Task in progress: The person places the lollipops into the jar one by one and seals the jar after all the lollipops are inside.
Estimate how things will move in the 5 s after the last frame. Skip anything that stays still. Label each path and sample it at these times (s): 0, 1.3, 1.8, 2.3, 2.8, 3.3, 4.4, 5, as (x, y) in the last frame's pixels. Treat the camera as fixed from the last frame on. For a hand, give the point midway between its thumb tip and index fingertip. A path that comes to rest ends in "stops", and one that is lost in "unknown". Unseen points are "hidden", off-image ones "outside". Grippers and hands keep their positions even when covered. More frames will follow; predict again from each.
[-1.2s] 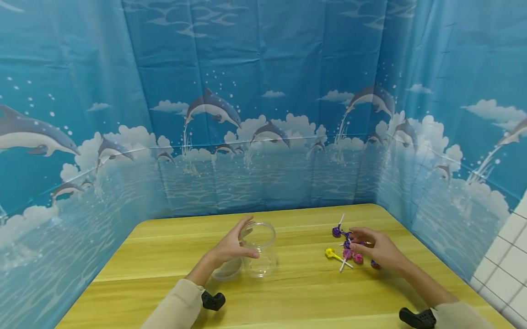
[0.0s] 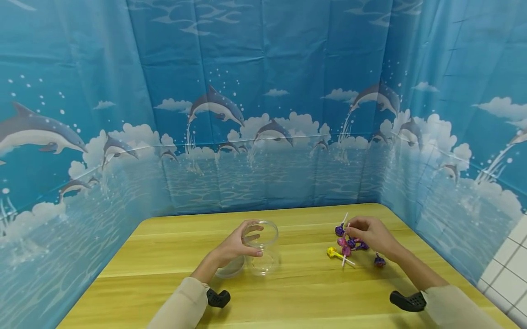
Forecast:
pink lollipop: (342, 242) (270, 218) (249, 242) (251, 258) (256, 261) stops
right hand: (353, 229) (282, 206) (260, 232) (255, 242) (255, 242) (257, 234) (306, 231) (332, 240)

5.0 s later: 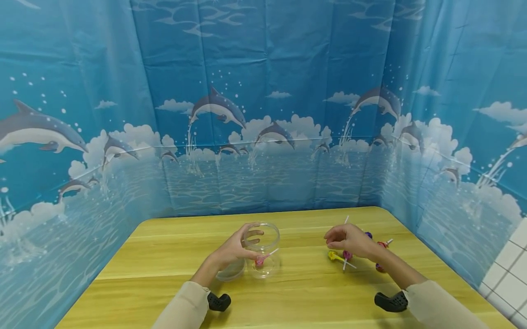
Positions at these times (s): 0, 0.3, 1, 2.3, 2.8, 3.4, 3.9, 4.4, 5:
yellow lollipop: (333, 256) (333, 256) (333, 256) (328, 244) (321, 235) (302, 224) (273, 225) (255, 237) (251, 241)
right hand: (334, 243) (346, 250) (359, 267) (355, 246) (347, 235) (329, 222) (298, 219) (276, 225) (266, 228)

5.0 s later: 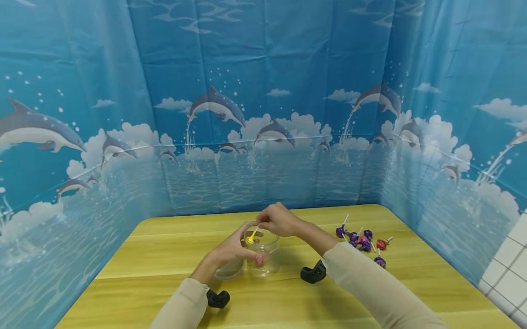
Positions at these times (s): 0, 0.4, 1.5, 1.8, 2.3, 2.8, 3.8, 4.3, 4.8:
right hand: (265, 227) (260, 236) (264, 230) (269, 228) (281, 225) (294, 223) (329, 225) (349, 230) (368, 239)

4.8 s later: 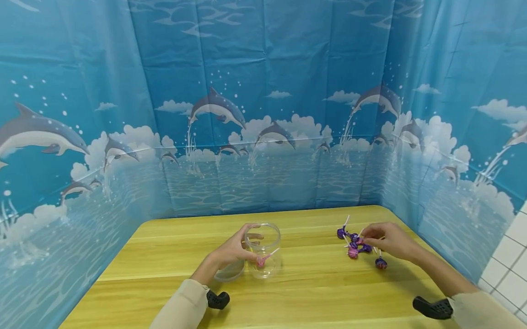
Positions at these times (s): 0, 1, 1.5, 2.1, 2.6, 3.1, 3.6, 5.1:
purple lollipop: (381, 263) (380, 263) (371, 259) (365, 243) (347, 226) (326, 218) (290, 223) (250, 242)
right hand: (369, 240) (386, 258) (383, 259) (376, 241) (361, 227) (340, 219) (305, 222) (263, 240)

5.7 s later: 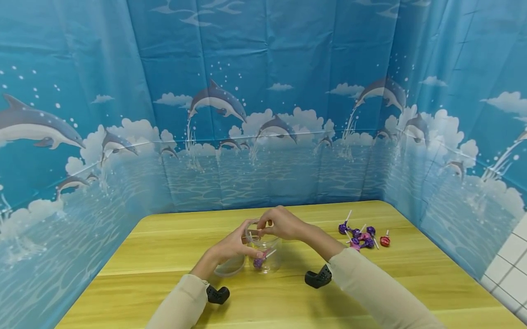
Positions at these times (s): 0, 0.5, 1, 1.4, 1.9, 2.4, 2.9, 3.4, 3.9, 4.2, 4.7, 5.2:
red lollipop: (385, 240) (385, 240) (385, 240) (385, 240) (385, 240) (385, 240) (384, 241) (378, 236) (375, 222) (364, 215) (350, 214) (325, 212)
right hand: (267, 232) (278, 224) (301, 220) (324, 219) (354, 219) (384, 222) (393, 237) (392, 235) (391, 224) (379, 218) (364, 216) (341, 215)

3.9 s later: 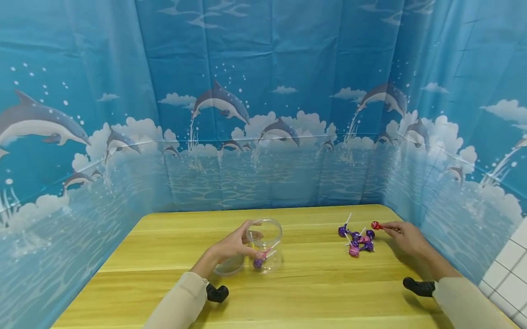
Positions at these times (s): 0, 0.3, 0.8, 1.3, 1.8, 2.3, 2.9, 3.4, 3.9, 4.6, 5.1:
red lollipop: (375, 225) (366, 218) (351, 216) (327, 214) (306, 214) (281, 215) (255, 236) (254, 249) (254, 261) stops
right hand: (391, 227) (379, 221) (364, 219) (342, 217) (322, 216) (297, 217) (268, 235) (264, 235) (271, 224) (309, 218) (342, 217)

